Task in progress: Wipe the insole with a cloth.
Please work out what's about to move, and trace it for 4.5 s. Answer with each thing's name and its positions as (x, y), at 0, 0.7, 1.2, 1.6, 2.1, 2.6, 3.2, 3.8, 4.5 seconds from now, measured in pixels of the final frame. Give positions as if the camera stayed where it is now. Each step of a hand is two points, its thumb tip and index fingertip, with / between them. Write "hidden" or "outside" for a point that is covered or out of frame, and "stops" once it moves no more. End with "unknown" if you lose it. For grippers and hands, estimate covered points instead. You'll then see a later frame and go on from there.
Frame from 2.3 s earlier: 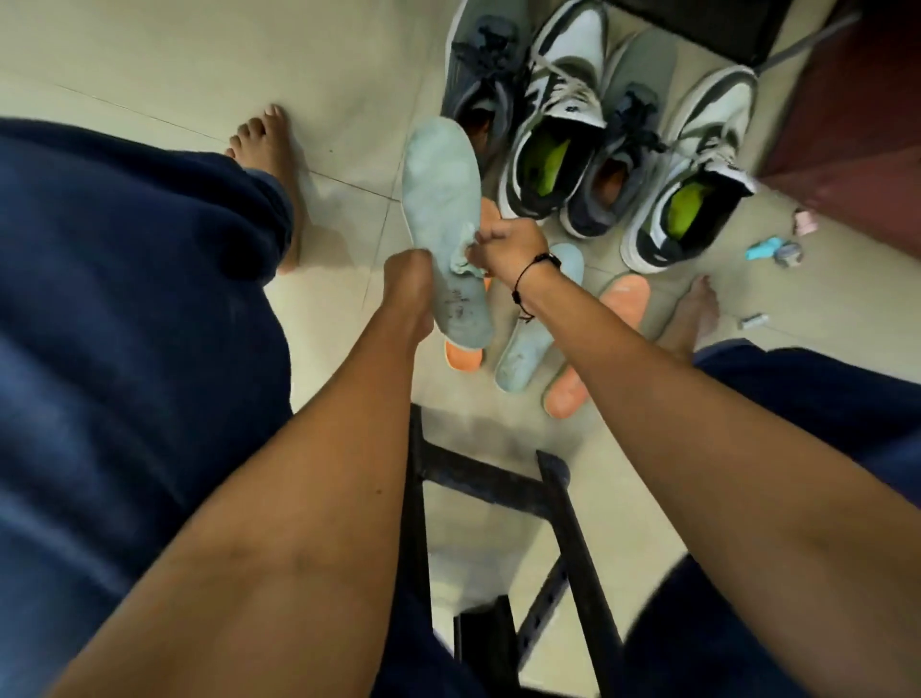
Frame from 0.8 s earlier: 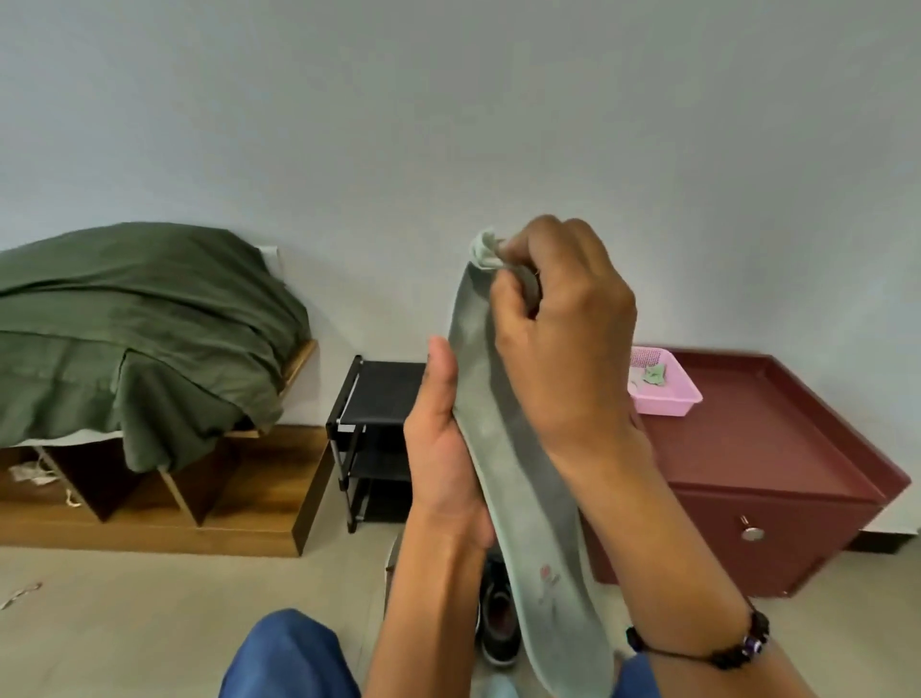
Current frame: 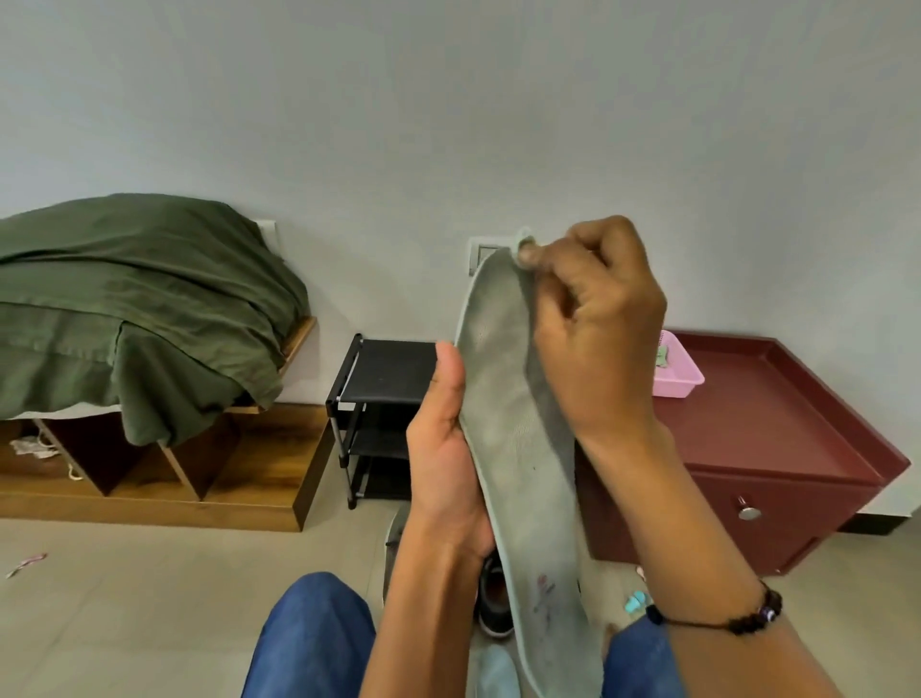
grey-green insole: (527, 472) (521, 478) (506, 478) (494, 497) (485, 509) (507, 509) (496, 507) (492, 523) (502, 531)
small pale green cloth: (524, 249) (523, 285) (468, 312) (445, 345) (442, 351) (481, 321) (437, 365) (430, 407) (492, 350)
left hand: (459, 359)/(547, 363) (455, 368)/(538, 367) (439, 368)/(521, 368) (428, 367)/(506, 368) (430, 376)/(496, 373) (450, 379)/(523, 372) (438, 374)/(494, 371) (432, 387)/(485, 396) (448, 390)/(523, 398)
right hand: (532, 247)/(526, 251) (533, 299)/(526, 289) (489, 324)/(477, 299) (471, 374)/(451, 353) (473, 377)/(448, 359) (516, 322)/(488, 313) (468, 366)/(460, 359) (457, 410)/(445, 414) (517, 356)/(507, 362)

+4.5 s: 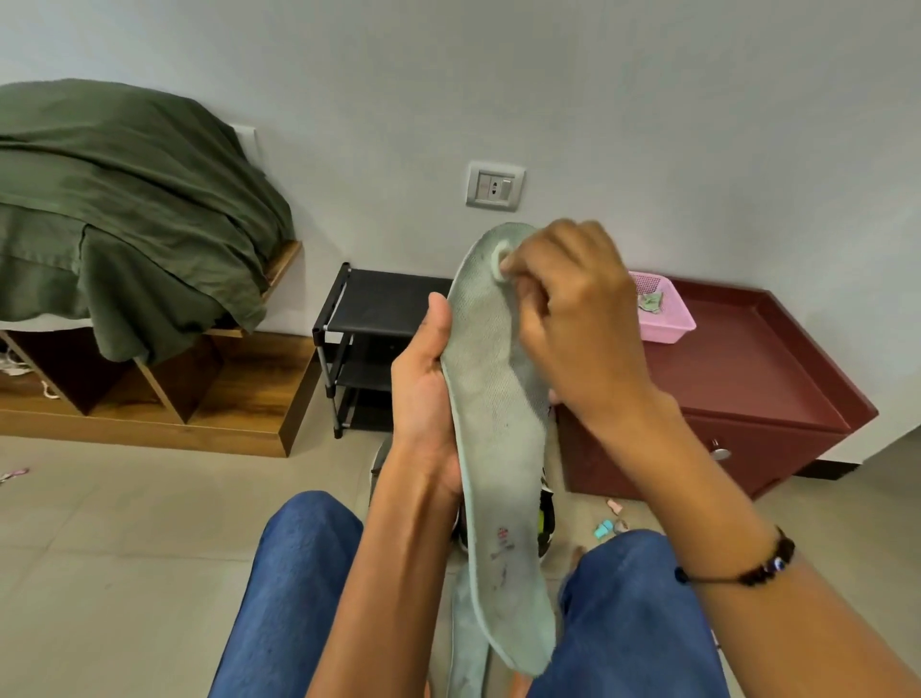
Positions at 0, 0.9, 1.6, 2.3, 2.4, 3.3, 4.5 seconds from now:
grey-green insole: (502, 443) (495, 432) (509, 445) (497, 456) (470, 455) (480, 440) (483, 457)
small pale green cloth: (501, 260) (482, 326) (472, 311) (459, 343) (431, 405) (496, 361) (483, 445)
left hand: (451, 300)/(536, 306) (436, 299)/(527, 309) (444, 318)/(532, 320) (435, 328)/(520, 328) (423, 333)/(522, 341) (413, 322)/(523, 329) (413, 338)/(529, 345)
right hand: (527, 267)/(516, 275) (514, 334)/(499, 331) (500, 321)/(482, 302) (489, 358)/(474, 352) (466, 421)/(449, 415) (519, 362)/(502, 356) (481, 437)/(474, 428)

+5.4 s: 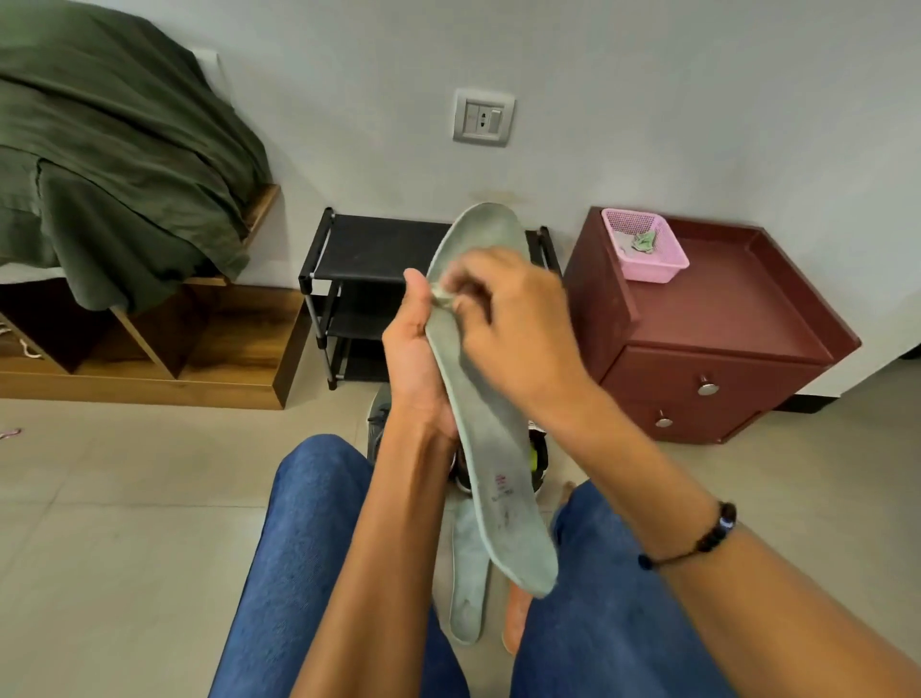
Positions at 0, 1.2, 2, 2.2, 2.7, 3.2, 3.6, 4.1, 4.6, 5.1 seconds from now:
grey-green insole: (486, 399) (500, 409) (491, 406) (504, 405) (500, 397) (488, 407) (494, 392) (508, 399) (510, 383) (500, 381)
small pale green cloth: (442, 295) (473, 231) (466, 352) (516, 223) (512, 250) (456, 333) (507, 215) (487, 327) (518, 255) (489, 351)
left hand: (421, 274)/(497, 287) (435, 278)/(514, 283) (428, 278)/(510, 271) (438, 274)/(526, 268) (449, 258)/(538, 268) (447, 277)/(519, 287) (444, 268)/(521, 266) (449, 270)/(529, 276) (468, 283)/(529, 283) (462, 288)/(518, 298)
right hand: (464, 300)/(445, 294) (490, 246)/(476, 237) (467, 347)/(449, 342) (534, 234)/(514, 221) (522, 252)/(504, 236) (473, 337)/(457, 336) (533, 226)/(522, 215) (517, 336)/(492, 330) (542, 264)/(525, 253) (490, 348)/(480, 333)

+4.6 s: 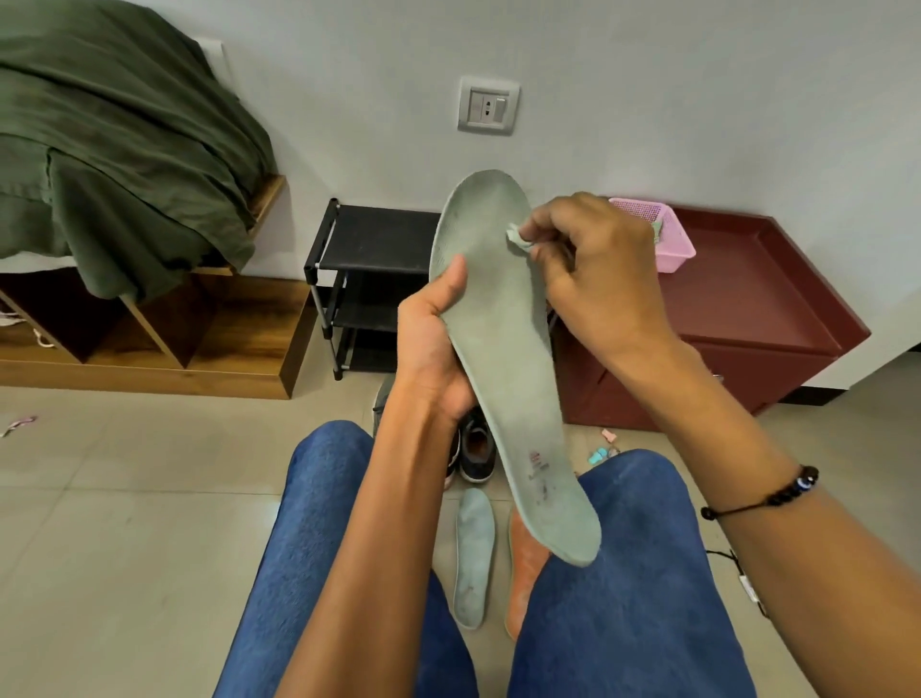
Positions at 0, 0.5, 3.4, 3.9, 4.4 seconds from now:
grey-green insole: (511, 366) (501, 365) hidden hidden (486, 324)
small pale green cloth: (520, 239) (490, 334) (425, 355) (431, 314) (479, 249)
left hand: (470, 267)/(530, 266) (464, 272)/(520, 283) unknown
right hand: (543, 247)/(526, 237) (492, 331)/(481, 316) (447, 348)/(435, 354) (455, 317)/(444, 324) (503, 251)/(491, 244)

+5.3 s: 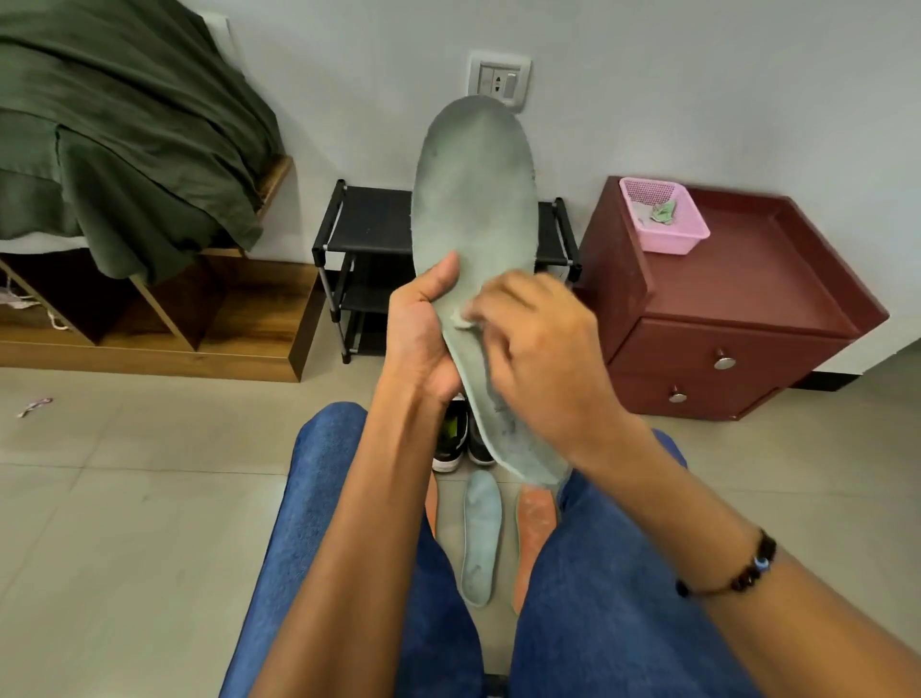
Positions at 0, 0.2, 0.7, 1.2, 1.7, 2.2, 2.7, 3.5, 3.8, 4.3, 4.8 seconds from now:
grey-green insole: (481, 285) (491, 284) (474, 291) (480, 292) (498, 311) (509, 321) (493, 324) (489, 328) (504, 337) stops
small pale green cloth: (462, 318) (486, 304) (478, 347) (476, 262) (491, 304) (495, 352) (452, 366) (442, 373) (478, 171) (491, 300) (487, 175)
left hand: (462, 259)/(508, 255) (470, 259)/(510, 257) (447, 261)/(491, 254) (461, 255)/(502, 255) (435, 236)/(528, 242) (449, 243)/(547, 255) (449, 246)/(533, 252) (429, 243)/(528, 251) (450, 234)/(530, 235) (434, 231)/(533, 241) (452, 215)/(538, 223)
right hand: (492, 312)/(475, 314) (512, 300)/(497, 295) (504, 342)/(485, 343) (508, 269)/(492, 264) (511, 301)/(490, 292) (503, 342)/(482, 333) (476, 359)/(459, 361) (469, 364)/(442, 364) (502, 181)/(486, 175) (491, 304)/(479, 287) (513, 181)/(510, 185)

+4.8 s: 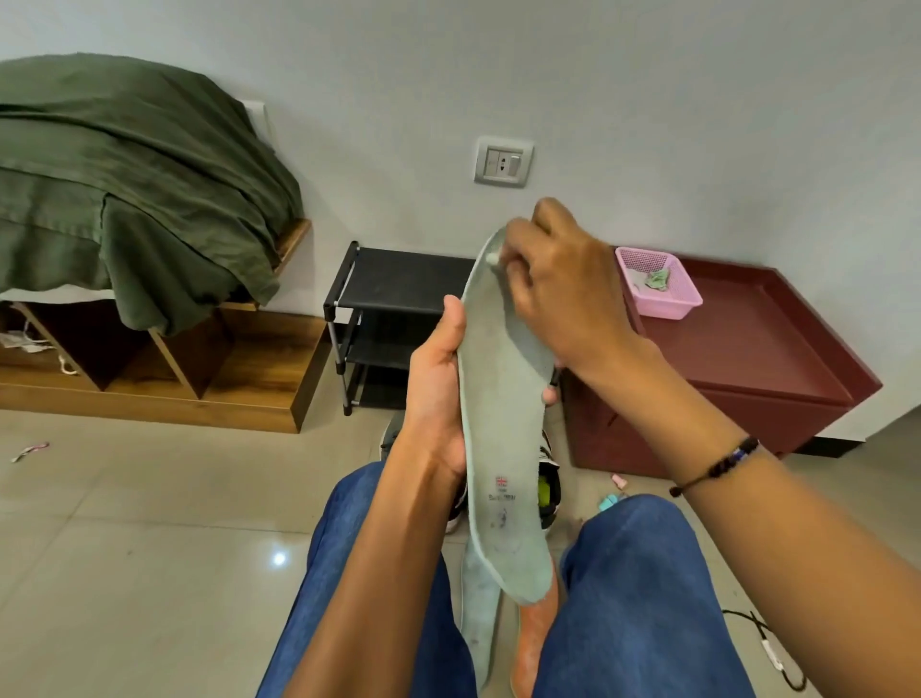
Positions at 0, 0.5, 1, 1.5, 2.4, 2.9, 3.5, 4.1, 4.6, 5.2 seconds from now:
grey-green insole: (505, 409) (507, 409) (505, 418) (509, 440) (515, 426) (517, 421) (501, 416) (511, 410) (513, 429) (521, 434)
small pale green cloth: (495, 256) (478, 279) (537, 269) (438, 295) (521, 261) (505, 282) (496, 307) (514, 306) (456, 349) (486, 293)
left hand: (464, 291)/(541, 300) (459, 303)/(531, 311) (468, 320)/(539, 322) (435, 309)/(509, 308) (431, 304)/(522, 308) (418, 297)/(513, 299) (424, 300)/(520, 301) (407, 294)/(514, 291) (415, 285)/(530, 295) (411, 295)/(502, 277)
right hand: (518, 262)/(516, 266) (499, 277)/(491, 280) (532, 254)/(537, 249) (457, 297)/(452, 297) (546, 267)/(536, 266) (517, 282)/(516, 287) (511, 312)/(508, 308) (534, 303)/(529, 306) (456, 329)/(451, 326) (495, 279)/(489, 275)

